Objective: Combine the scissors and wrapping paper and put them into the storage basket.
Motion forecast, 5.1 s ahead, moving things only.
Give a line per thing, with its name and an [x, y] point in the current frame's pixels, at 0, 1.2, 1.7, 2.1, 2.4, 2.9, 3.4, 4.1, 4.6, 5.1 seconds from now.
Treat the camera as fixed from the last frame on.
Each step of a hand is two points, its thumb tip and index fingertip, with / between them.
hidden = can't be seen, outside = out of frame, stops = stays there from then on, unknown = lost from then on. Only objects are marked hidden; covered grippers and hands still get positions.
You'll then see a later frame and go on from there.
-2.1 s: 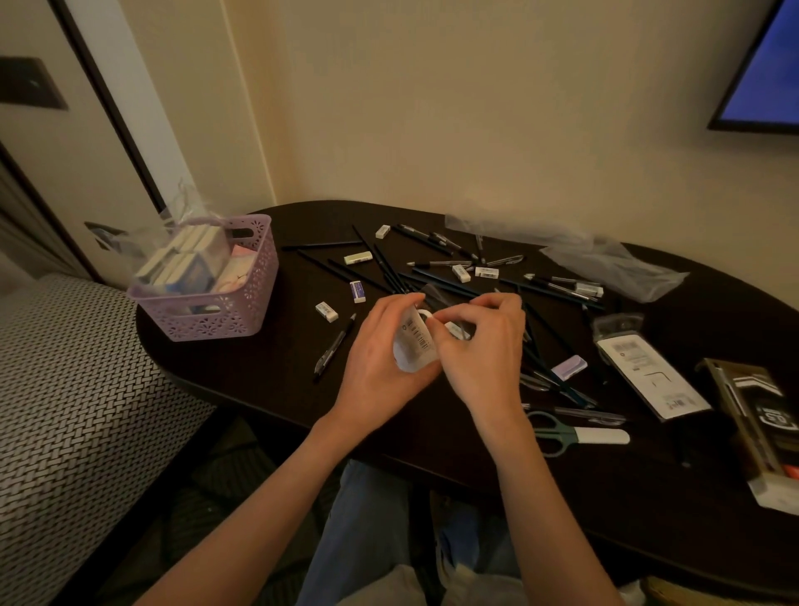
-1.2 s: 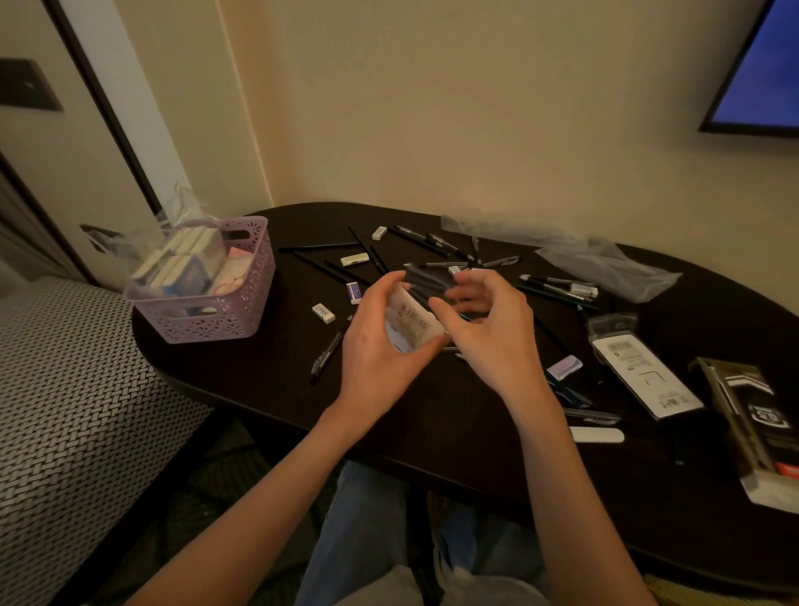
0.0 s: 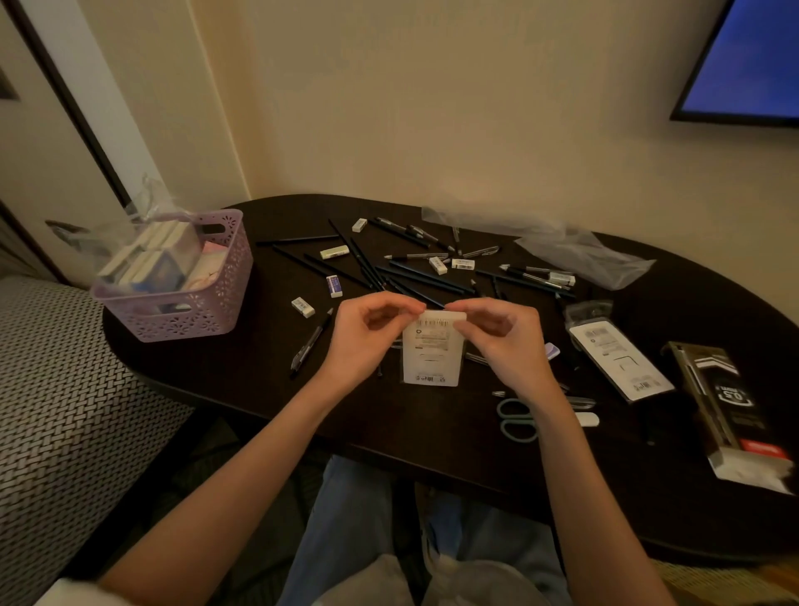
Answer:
small white packet with barcode: [432, 349] [433, 350] [409, 296] [355, 298] [264, 251] [176, 242] [204, 255] [201, 272] stops
clear scissors wrapper with white card: [618, 356] [618, 356] [618, 356] [618, 356] [618, 356] [618, 356] [618, 356] [618, 356] [601, 339] [603, 342]
left hand: [411, 315]/[421, 303] [417, 326]/[398, 314] [392, 298]/[374, 291] [334, 285]/[342, 297] [252, 265]/[252, 265] [161, 247]/[148, 255] [199, 266]/[185, 259] [359, 248]/[358, 231] [466, 314]/[469, 296] [485, 333]/[488, 314]
right hand: [455, 324]/[446, 304] [450, 334]/[450, 322] [429, 300]/[425, 280] [369, 311]/[352, 294] [333, 302]/[324, 281] [307, 307]/[307, 276] [309, 315]/[307, 283] [434, 323]/[436, 293] [588, 362]/[618, 332] [587, 368]/[619, 337]

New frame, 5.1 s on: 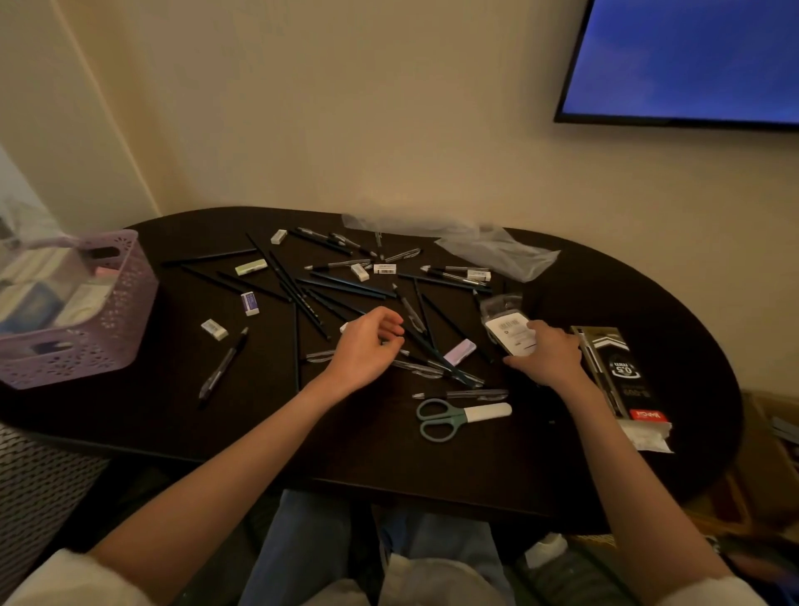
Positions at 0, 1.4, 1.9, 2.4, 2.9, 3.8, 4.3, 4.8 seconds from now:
clear scissors wrapper with white card: [514, 332] [363, 364] [333, 374] [324, 383] [320, 390] [321, 402] [318, 409] [324, 407]
green-handled scissors with white cap: [458, 416] [435, 424] [416, 382] [373, 319] [360, 291] [359, 309] [357, 319] [352, 335]
left hand: [401, 337]/[403, 317] [336, 309]/[373, 323] [316, 313]/[362, 329] [308, 315]/[357, 335] [312, 317]/[363, 344] [325, 326]/[377, 351] [343, 324]/[379, 365] [337, 313]/[380, 356]
right hand: [502, 359]/[530, 326] [430, 421]/[423, 409] [395, 372]/[396, 359] [387, 293]/[401, 276] [381, 275]/[376, 268] [381, 275]/[369, 280] [377, 284]/[368, 294] [356, 313]/[355, 311]

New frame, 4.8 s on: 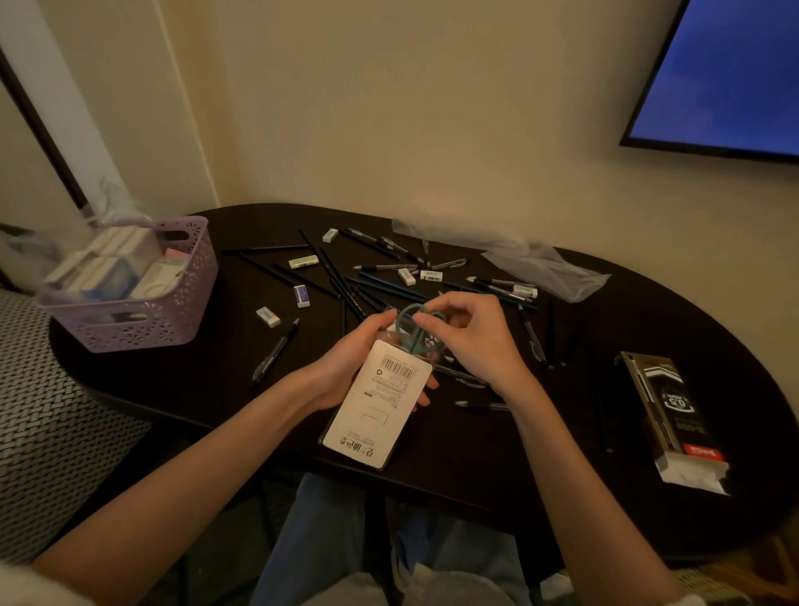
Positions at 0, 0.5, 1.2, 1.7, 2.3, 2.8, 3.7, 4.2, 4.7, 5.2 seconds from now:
clear scissors wrapper with white card: [378, 401] [388, 396] [387, 377] [388, 375] [388, 396] [396, 348] [395, 339] [394, 338] [368, 337] [296, 303]
left hand: [397, 312]/[432, 358] [401, 302]/[440, 347] [368, 303]/[403, 321] [369, 330]/[378, 314] [364, 334]/[377, 327] [360, 321]/[374, 317] [379, 331]/[372, 324] [397, 320]/[386, 305] [348, 315]/[352, 302] [252, 289]/[286, 315]
right hand: [415, 314]/[415, 312] [406, 314]/[406, 310] [413, 315]/[407, 313] [415, 330]/[413, 315] [419, 345]/[414, 334] [432, 329]/[425, 317] [416, 322]/[431, 303] [413, 322]/[412, 302] [388, 317]/[385, 299] [322, 307]/[310, 284]

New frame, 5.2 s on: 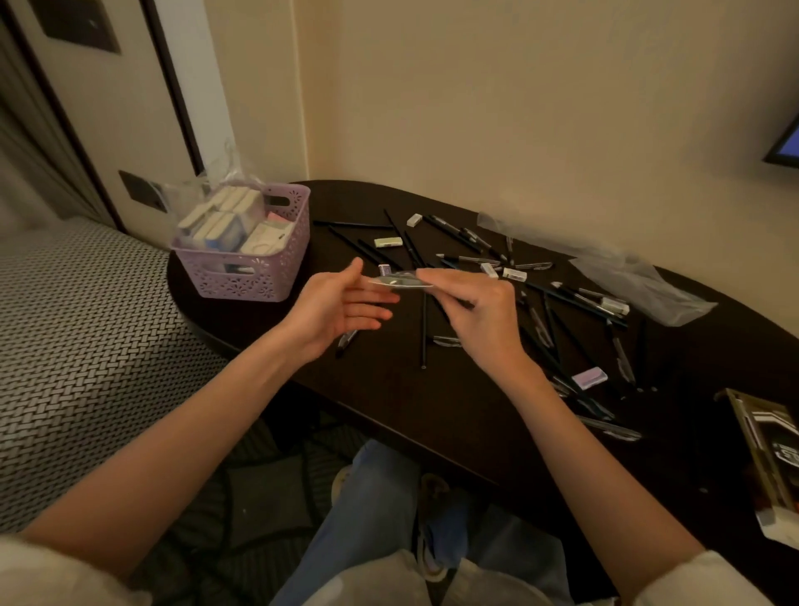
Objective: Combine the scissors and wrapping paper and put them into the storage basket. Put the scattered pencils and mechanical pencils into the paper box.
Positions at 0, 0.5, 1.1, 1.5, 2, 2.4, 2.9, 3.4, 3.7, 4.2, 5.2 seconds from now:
clear scissors wrapper with white card: [406, 281] [338, 224] [265, 219] [276, 228] [286, 226] [270, 236] stops
green-handled scissors with white cap: hidden [336, 226] [268, 227] [273, 235] [270, 239] stops
black and gold paper pencil box: [768, 457] [768, 457] [768, 457] [768, 457] [768, 457] [768, 457] outside [685, 365] [542, 339] [462, 314] [438, 297]
black and clear mechanical pencil: [603, 426] [603, 426] [603, 426] [603, 426] [603, 426] [603, 426] [603, 426] [603, 426] [603, 426] [603, 426] [571, 397]
left hand: [363, 261]/[389, 291] [318, 229]/[317, 233] [261, 219]/[251, 228] [259, 231]/[256, 222] [274, 227]/[277, 217] [421, 272]/[419, 248] [540, 331]/[546, 308] [519, 329]/[522, 296] [494, 368]/[508, 298] [421, 345]/[428, 288] [435, 335]/[410, 287]
right hand: [429, 289]/[422, 264] [371, 266]/[368, 228] [358, 279]/[364, 242] [370, 287]/[371, 244] [405, 291]/[409, 249] [504, 322]/[514, 289] [699, 414]/[747, 382] [640, 376]/[684, 323] [522, 379]/[532, 296] [483, 351]/[493, 291] [523, 394]/[521, 390]

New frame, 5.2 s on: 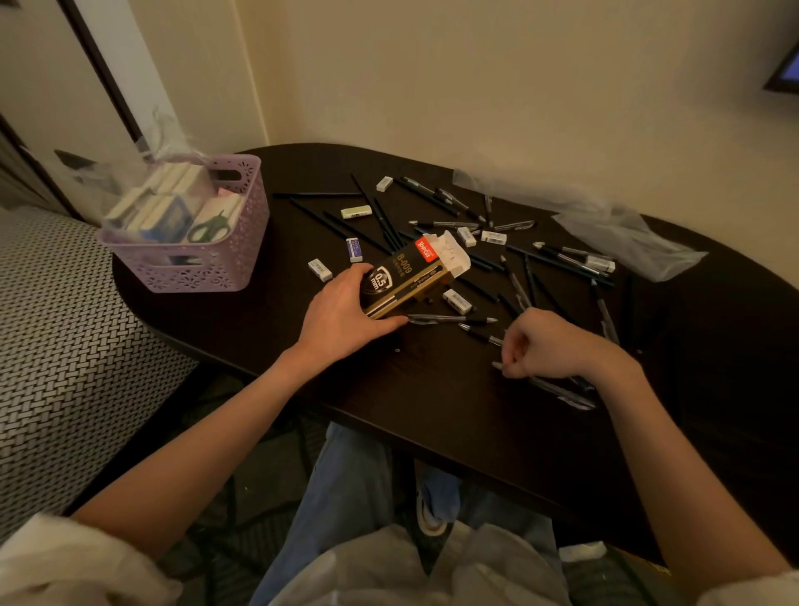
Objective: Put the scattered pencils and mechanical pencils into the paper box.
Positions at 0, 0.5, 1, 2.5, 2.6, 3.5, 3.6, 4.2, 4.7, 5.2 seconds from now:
black and gold paper pencil box: [403, 276] [378, 264] [377, 264] [372, 276] [374, 277] [382, 269] [383, 268] [391, 272] [392, 273] [410, 284]
black and clear mechanical pencil: [546, 386] [478, 307] [457, 305] [481, 182] [470, 203] [444, 259] [443, 265] [436, 291] [438, 295] hidden
black and clear mechanical pencil: [452, 319] [452, 319] [452, 319] [488, 188] [478, 205] [441, 270] [436, 275] [434, 299] [435, 302] hidden
left hand: [405, 317]/[376, 265] [384, 304]/[352, 257] [383, 304]/[350, 256] [369, 320]/[341, 258] [371, 321]/[344, 259] [372, 303]/[350, 243] [371, 301]/[347, 242] [368, 300]/[354, 239] [369, 298]/[354, 240] [382, 308]/[373, 250]
right hand: [502, 371]/[499, 368] [498, 269]/[508, 241] [472, 301]/[469, 291] [471, 194]/[470, 178] [462, 213]/[461, 196] [435, 265]/[431, 254] [434, 272]/[429, 256] [441, 292]/[432, 278] [441, 299]/[434, 279] [465, 299]/[459, 286]

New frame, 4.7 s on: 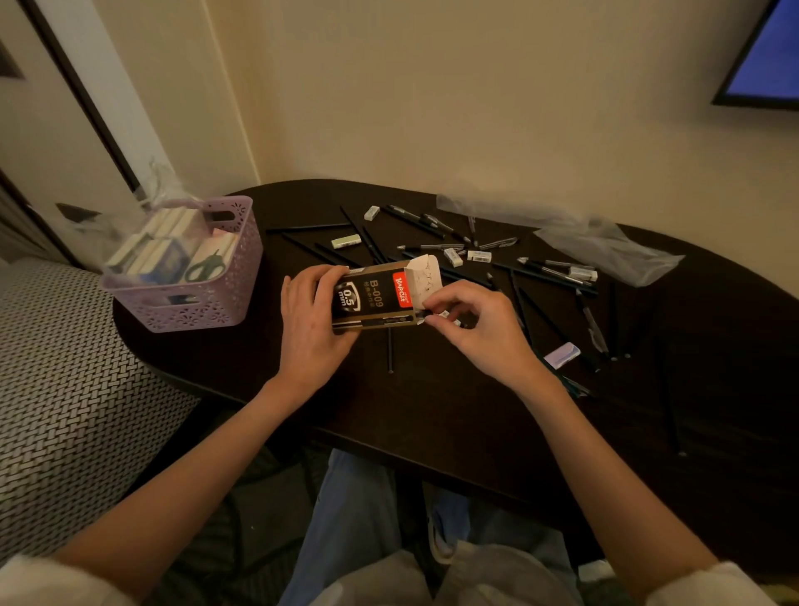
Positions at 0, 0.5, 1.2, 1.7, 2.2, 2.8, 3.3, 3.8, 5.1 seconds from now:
black and gold paper pencil box: [378, 296] [395, 305] [397, 310] [412, 305] [410, 306] [403, 309] [390, 309] [395, 320] [372, 304]
black and clear mechanical pencil: [477, 354] [477, 354] [494, 364] [526, 371] [528, 373] [511, 340] [482, 323] [448, 318] [421, 318]
black and clear mechanical pencil: hidden hidden hidden [531, 365] [530, 367] [516, 338] [480, 316] [447, 314] [421, 310]
left hand: [360, 322]/[343, 268] [374, 331]/[361, 276] [382, 338]/[361, 285] [399, 335]/[379, 283] [395, 336]/[375, 283] [390, 336]/[369, 284] [378, 337]/[361, 286] [381, 346]/[370, 289] [363, 331]/[345, 277]
right hand: [428, 318]/[420, 299] [451, 316]/[444, 304] [500, 363]/[501, 362] [532, 376]/[536, 358] [525, 382]/[535, 367] [510, 350]/[509, 358] [465, 321]/[467, 334] [433, 325]/[424, 313] [433, 318]/[423, 298]

